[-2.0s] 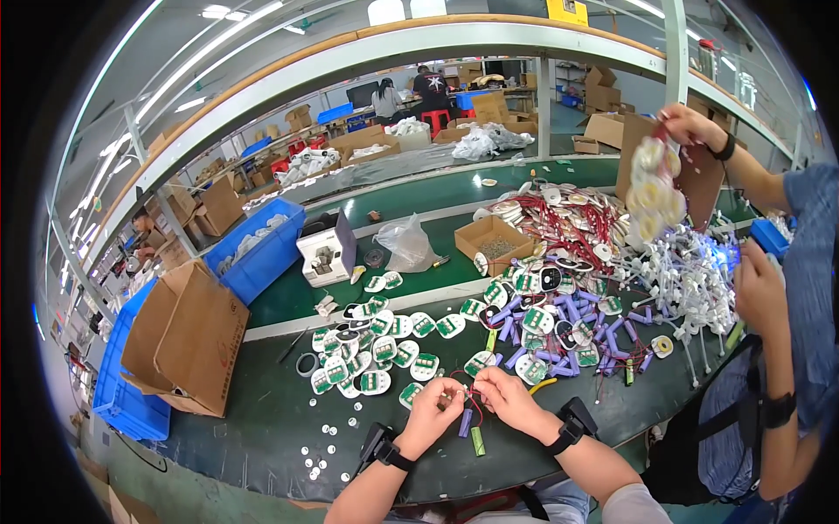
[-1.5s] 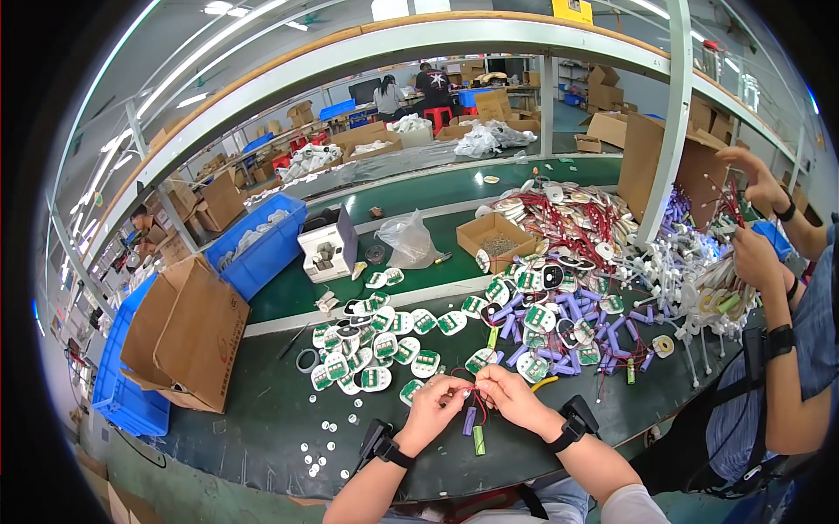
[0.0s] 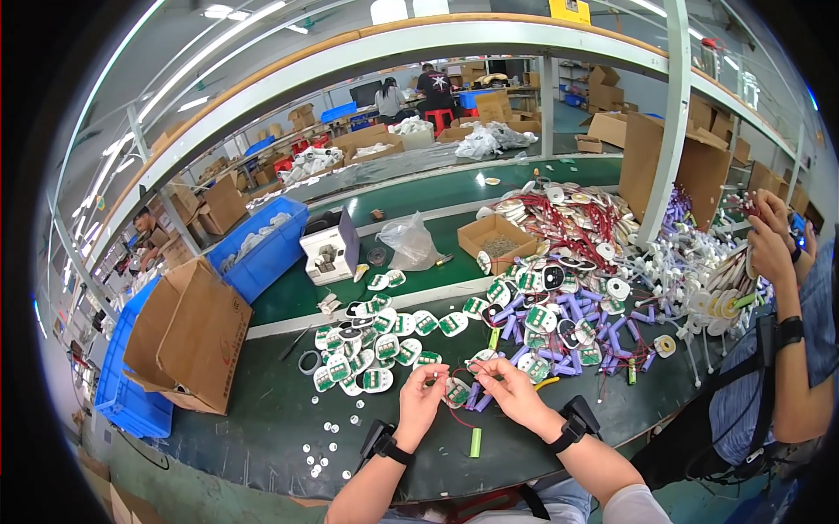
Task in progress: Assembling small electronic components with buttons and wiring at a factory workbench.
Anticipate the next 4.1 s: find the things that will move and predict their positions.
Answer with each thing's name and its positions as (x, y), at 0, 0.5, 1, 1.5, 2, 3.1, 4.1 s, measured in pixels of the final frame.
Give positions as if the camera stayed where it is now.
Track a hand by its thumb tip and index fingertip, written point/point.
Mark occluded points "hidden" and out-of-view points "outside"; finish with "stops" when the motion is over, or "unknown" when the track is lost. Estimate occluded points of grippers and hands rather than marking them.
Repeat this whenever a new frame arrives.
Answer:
green battery with red wire: (476, 443) (475, 442) (479, 442) (476, 444) (483, 438) (500, 412) hidden
white oval housing with green circuit board: (412, 392) (412, 392) (412, 392) (412, 392) (412, 392) (414, 394) (458, 389)
left hand: (446, 379)/(446, 366) (447, 383)/(453, 376) (449, 381)/(458, 386) (458, 390)/(458, 378) (463, 396)/(465, 389) (426, 407)/(414, 380) (464, 393)/(467, 383)
right hand: (482, 377)/(479, 371) (484, 378)/(480, 367) (481, 387)/(493, 389) (454, 420)/(456, 398) (467, 404)/(461, 393) (488, 390)/(485, 387) (481, 391)/(481, 386)

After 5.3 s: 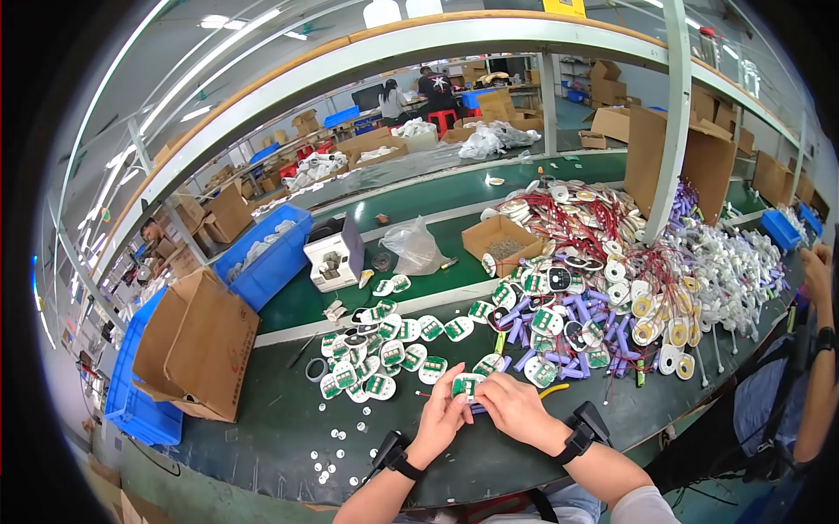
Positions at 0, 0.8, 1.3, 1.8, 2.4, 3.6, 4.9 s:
green battery with red wire: hidden hidden hidden (495, 430) (489, 422) (500, 424) (474, 434)
white oval housing with green circuit board: (468, 386) (464, 388) (465, 388) (460, 377) (455, 373) (461, 383) (448, 380)
left hand: (466, 396)/(462, 368) (473, 399)/(460, 375) (469, 397)/(461, 375) (455, 387)/(460, 382) (449, 383)/(453, 378) (456, 394)/(463, 397) (453, 387)/(458, 391)
right hand: (483, 398)/(484, 393) (480, 398)/(484, 396) (475, 406)/(481, 397) (474, 402)/(487, 392) (474, 396)/(474, 397) (697, 258)/(699, 265) (467, 391)/(472, 386)

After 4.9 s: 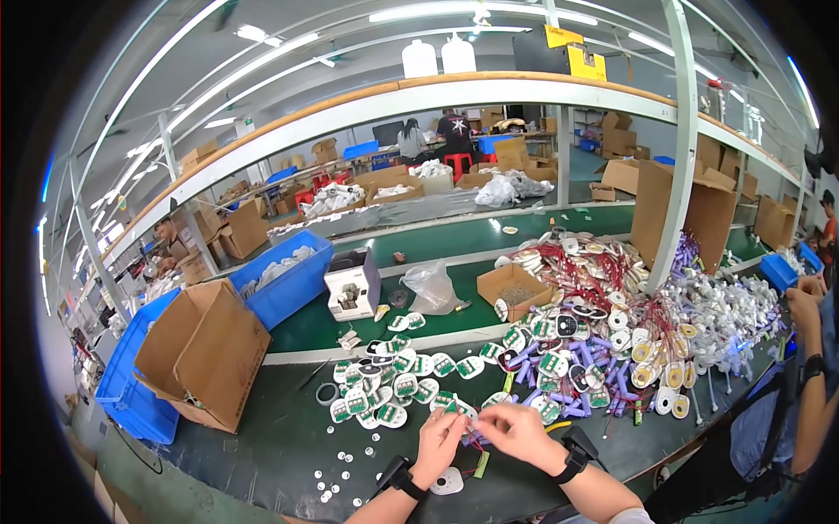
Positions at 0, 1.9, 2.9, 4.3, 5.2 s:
left hand: (465, 420)/(469, 424) (469, 423)/(467, 414) (473, 427)/(472, 415) (476, 426)/(473, 415) (447, 409)/(448, 397)

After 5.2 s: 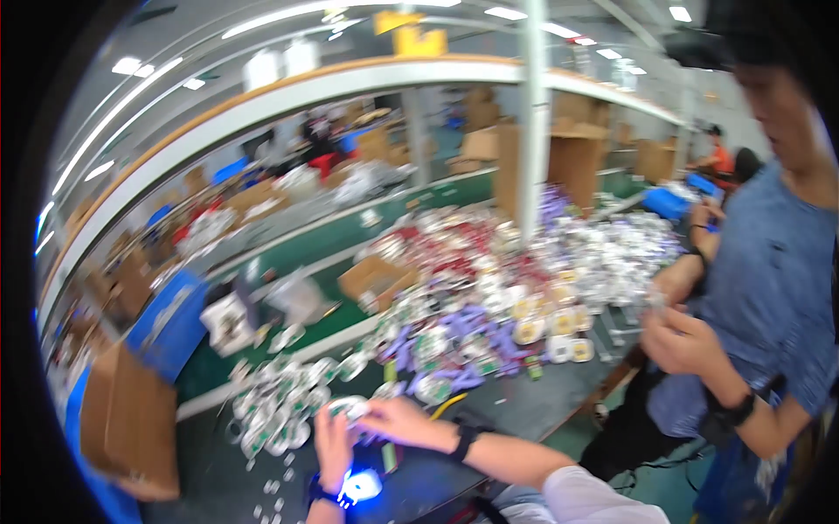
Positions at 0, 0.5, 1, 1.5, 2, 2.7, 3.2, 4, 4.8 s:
green battery with red wire: (389, 456) (453, 391) hidden hidden hidden hidden hidden hidden hidden
purple battery with red wire: hidden (394, 434) (394, 434) (394, 434) (394, 434) (402, 418) (407, 411) hidden hidden
white oval housing with green circuit board: (347, 410) (425, 294) hidden hidden hidden hidden hidden hidden hidden
white LED ring disc: (362, 486) (501, 398) (611, 276) (573, 264) stops
white oval housing with green circuit board: (337, 409) (337, 409) (337, 409) (337, 409) (337, 409) (337, 409) (337, 409) (339, 408) (353, 425)
white oval housing with green circuit board: hidden hidden (359, 426) (359, 426) (359, 426) (370, 432) (361, 430) (385, 440) (385, 440)
left hand: (341, 415)/(341, 403) (340, 414)/(350, 409) (347, 419)/(357, 413) (349, 419)/(346, 406) (322, 421)/(307, 414) (375, 437)/(364, 416) (380, 441)/(372, 422) (368, 423)/(354, 400) (369, 434)/(356, 410)
right hand: (365, 420)/(366, 415) (439, 310)/(431, 318) (600, 223)/(600, 226) (474, 317)/(476, 318) (401, 421)/(407, 415) (408, 400)/(410, 397) (411, 382)/(410, 382) (433, 340)/(433, 337) (443, 334)/(439, 329)

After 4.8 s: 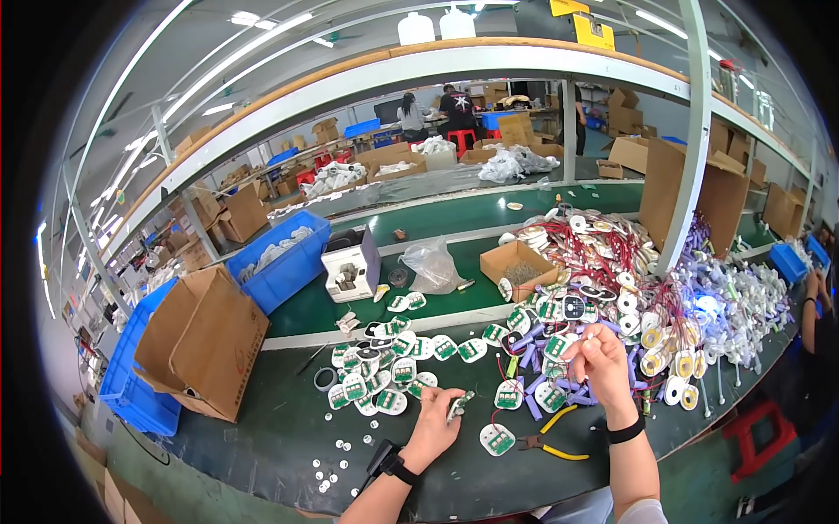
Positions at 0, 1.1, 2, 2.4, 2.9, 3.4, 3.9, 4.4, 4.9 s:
white oval housing with green circuit board: (456, 409) (475, 409) (477, 409) (477, 411) (477, 411) (477, 409) stops
left hand: (464, 420)/(462, 393) (474, 414)/(476, 401) (477, 415)/(479, 403) (482, 424)/(478, 405) (479, 422)/(475, 403) (482, 420)/(480, 402) (479, 417)/(480, 404) stops
right hand: (581, 343)/(580, 336) (489, 421)/(490, 417) (492, 420)/(493, 416) (492, 422)/(493, 417) (493, 421)/(493, 418) (489, 425)/(493, 420) (490, 419)/(491, 415) stops

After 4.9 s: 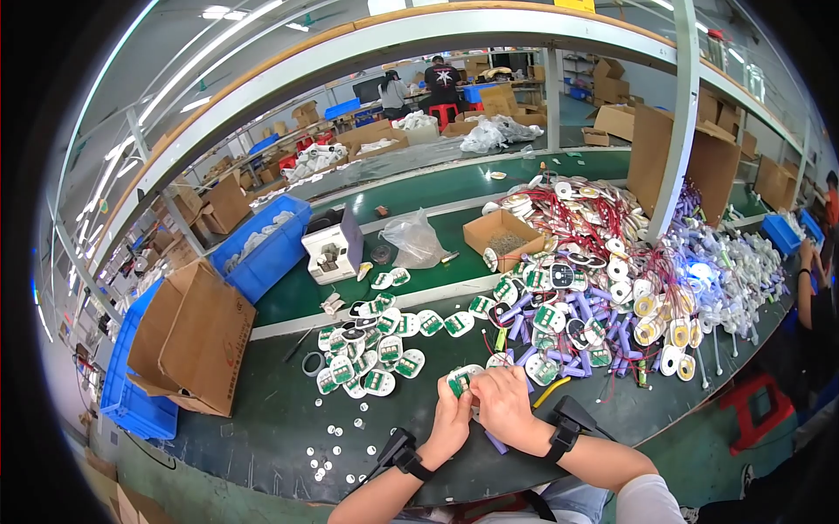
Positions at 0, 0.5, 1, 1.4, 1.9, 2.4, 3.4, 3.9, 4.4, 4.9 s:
purple battery with red wire: (497, 441) (487, 433) (479, 427) (477, 419) (459, 449) (413, 453) (425, 443) (453, 426) stops
white oval housing with green circuit board: (464, 380) (457, 373) (448, 368) (439, 368) (403, 392) (371, 398) (401, 383) (439, 372) stops
left hand: (469, 391)/(463, 380) (455, 381)/(455, 375) (442, 377)/(450, 370) (429, 375)/(441, 370) (398, 390)/(415, 383) (380, 387)/(381, 377) (400, 390)/(407, 377) (433, 378)/(438, 371) (425, 375)/(434, 373) (427, 374)/(435, 369)
right hand: (479, 389)/(480, 389) (486, 381)/(489, 380) (484, 395)/(490, 389) (480, 411)/(490, 395) (519, 359)/(526, 355) (509, 366)/(517, 364) (507, 365)/(514, 363) (503, 369)/(510, 367) (497, 379)/(506, 377) (497, 379)/(503, 377)

